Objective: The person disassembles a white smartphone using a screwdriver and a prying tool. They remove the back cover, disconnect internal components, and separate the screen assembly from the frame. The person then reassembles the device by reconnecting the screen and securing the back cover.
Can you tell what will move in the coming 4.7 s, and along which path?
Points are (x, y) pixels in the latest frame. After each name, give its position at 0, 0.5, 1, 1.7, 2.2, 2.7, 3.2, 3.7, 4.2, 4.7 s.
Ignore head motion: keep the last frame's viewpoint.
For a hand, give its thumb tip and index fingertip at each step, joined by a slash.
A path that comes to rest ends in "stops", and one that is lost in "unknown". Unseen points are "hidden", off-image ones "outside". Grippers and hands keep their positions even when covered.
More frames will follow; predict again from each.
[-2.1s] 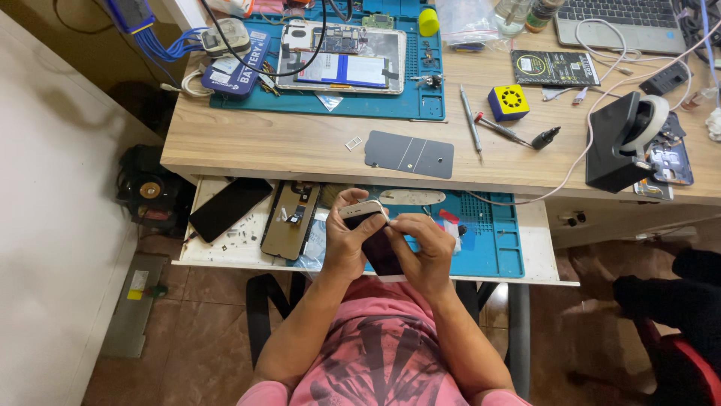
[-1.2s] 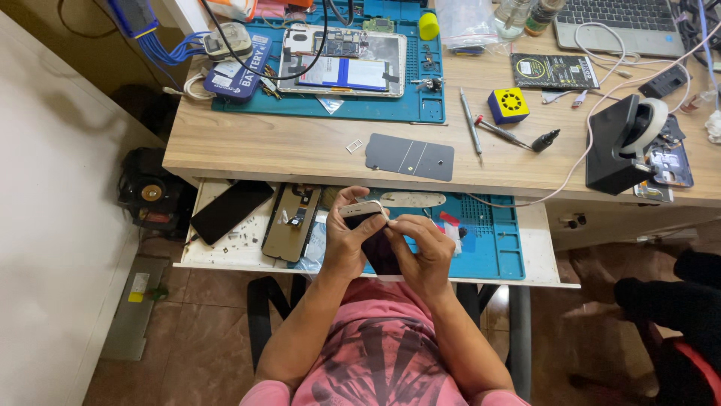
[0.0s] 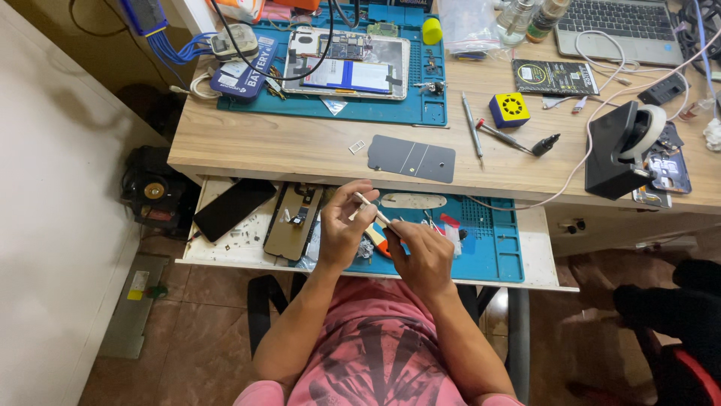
left hand: (375, 206)/(371, 188) (375, 210)/(372, 194) (377, 216)/(374, 197) stops
right hand: (386, 227)/(386, 223) (383, 233)/(386, 230) stops

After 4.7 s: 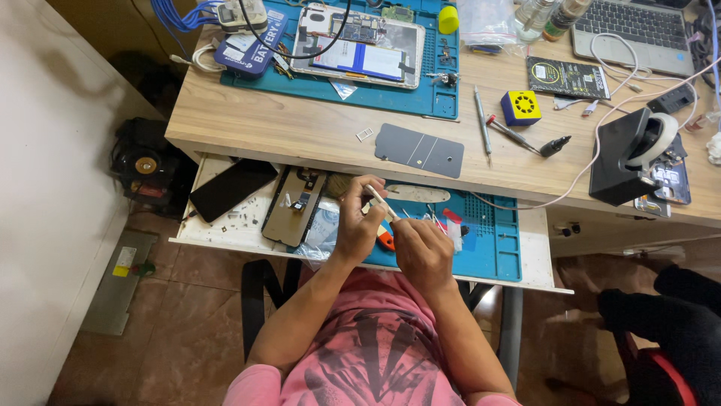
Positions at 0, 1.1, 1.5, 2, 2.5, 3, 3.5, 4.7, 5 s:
white smartphone: (384, 206) (406, 212) (418, 206) (417, 203) (399, 206) (396, 208) (394, 210) (385, 206) (389, 207)
left hand: (381, 204)/(380, 190) (383, 200)/(368, 169) (386, 200)/(400, 180) (394, 200)/(401, 182) (389, 196)/(383, 171) (388, 200)/(378, 171) (387, 204)/(367, 171) (400, 212)/(364, 167) (407, 215)/(370, 166)
right hand: (398, 224)/(393, 224) (448, 205)/(436, 196) (451, 201)/(441, 192) (450, 202)/(441, 193) (421, 213)/(427, 191) (419, 213)/(420, 203) (417, 214)/(417, 203) (402, 230)/(402, 209) (407, 229)/(406, 211)

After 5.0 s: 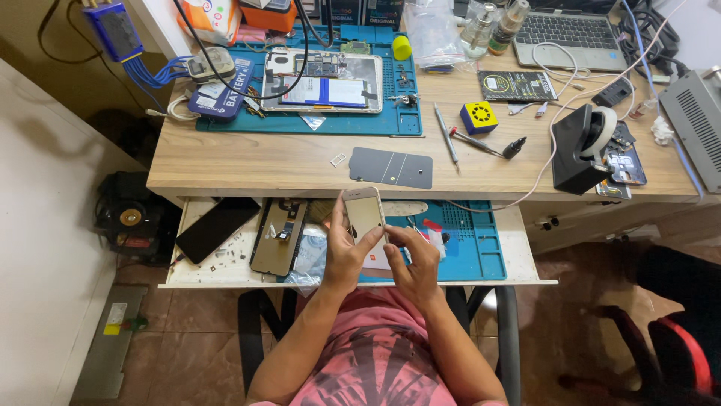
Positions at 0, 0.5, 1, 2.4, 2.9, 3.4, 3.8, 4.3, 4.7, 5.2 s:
white smartphone: (367, 226) (369, 227) (368, 228) (347, 219) (380, 245) (393, 234) (392, 232) (371, 212) (353, 217) (339, 214)
left hand: (385, 230)/(346, 190) (386, 232)/(349, 189) (384, 234)/(348, 192) (322, 206)/(335, 209) (385, 235)/(388, 230) (371, 234)/(373, 242) (362, 228)/(369, 242) (370, 232)/(354, 199) (361, 224)/(340, 199) (363, 223)/(321, 198)
right hand: (386, 244)/(383, 227) (389, 242)/(386, 231) (388, 243)/(385, 233) (379, 244)/(375, 225) (391, 227)/(384, 230) (435, 206)/(421, 217) (436, 202)/(421, 197) (387, 239)/(386, 212) (377, 256)/(366, 230) (378, 252)/(371, 236)

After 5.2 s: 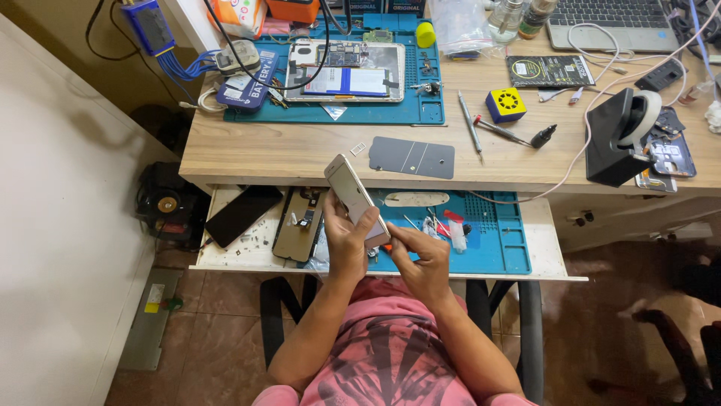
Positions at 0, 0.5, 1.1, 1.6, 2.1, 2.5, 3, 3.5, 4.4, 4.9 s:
white smartphone: (356, 201) (346, 202) (351, 208) (359, 210) (366, 217) (369, 218) (377, 222) (378, 226) (391, 233) (392, 233)
left hand: (380, 210)/(340, 185) (377, 213)/(330, 189) (387, 226)/(333, 192) (389, 231)/(341, 193) (388, 235)/(353, 202) (389, 233)/(356, 196) (401, 242)/(362, 203) (401, 249)/(358, 205) (398, 256)/(384, 206) (384, 250)/(398, 211)
right hand: (394, 239)/(387, 223) (387, 241)/(380, 228) (390, 243)/(381, 234) (392, 239)/(383, 241) (393, 236)/(384, 238) (395, 228)/(387, 231) (402, 211)/(393, 214) (407, 208)/(397, 196) (411, 214)/(399, 208) (414, 213)/(399, 209)

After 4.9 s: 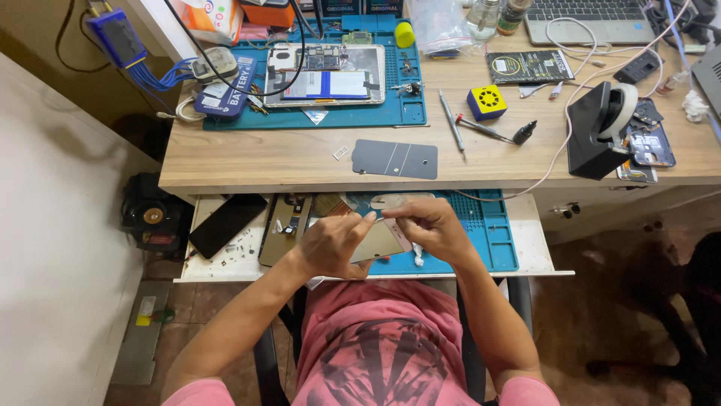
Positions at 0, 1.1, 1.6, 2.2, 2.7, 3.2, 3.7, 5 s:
white smartphone: (376, 239) (363, 214) (358, 214) (370, 224) (370, 223) (368, 227) (374, 228) (337, 213)
left hand: (370, 256)/(381, 217) (362, 217)/(322, 152) (368, 203)/(336, 180) (388, 220)/(351, 185) (390, 233)/(350, 182) (389, 240)/(348, 187) (393, 248)/(354, 189) (309, 204)/(330, 185)
right hand: (397, 218)/(382, 214) (404, 229)/(391, 219) (385, 221)/(377, 218) (394, 204)/(386, 203) (393, 207)/(388, 191) (400, 206)/(394, 191) (408, 209)/(394, 198) (400, 204)/(395, 183)

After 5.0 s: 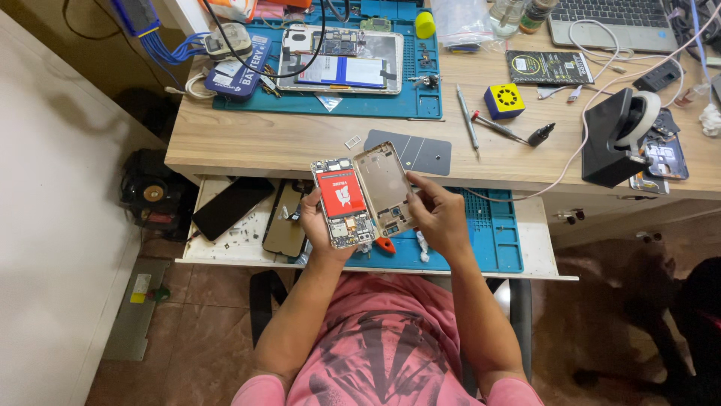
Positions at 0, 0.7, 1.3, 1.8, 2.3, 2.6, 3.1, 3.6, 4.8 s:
white smartphone: (344, 202) (325, 203) (324, 195) (371, 213) (363, 213) (371, 221) (377, 217) (378, 219) (382, 228)
gold phone back cover: (386, 188) (399, 125) stops
left hand: (317, 191)/(338, 173) (299, 191)/(329, 163) (296, 182)/(315, 174) (312, 198)/(361, 214) (365, 217)/(356, 200) (380, 225)/(372, 211) (382, 231)/(372, 211) (382, 231)/(370, 209) (387, 234)/(381, 213)
right hand: (411, 196)/(406, 175) (420, 120)/(418, 110) (365, 242)/(358, 203) (404, 202)/(404, 208) (403, 207)/(399, 187) (392, 216)/(388, 206) (379, 215)/(376, 210) (376, 216)/(377, 212) (381, 217)/(396, 175)

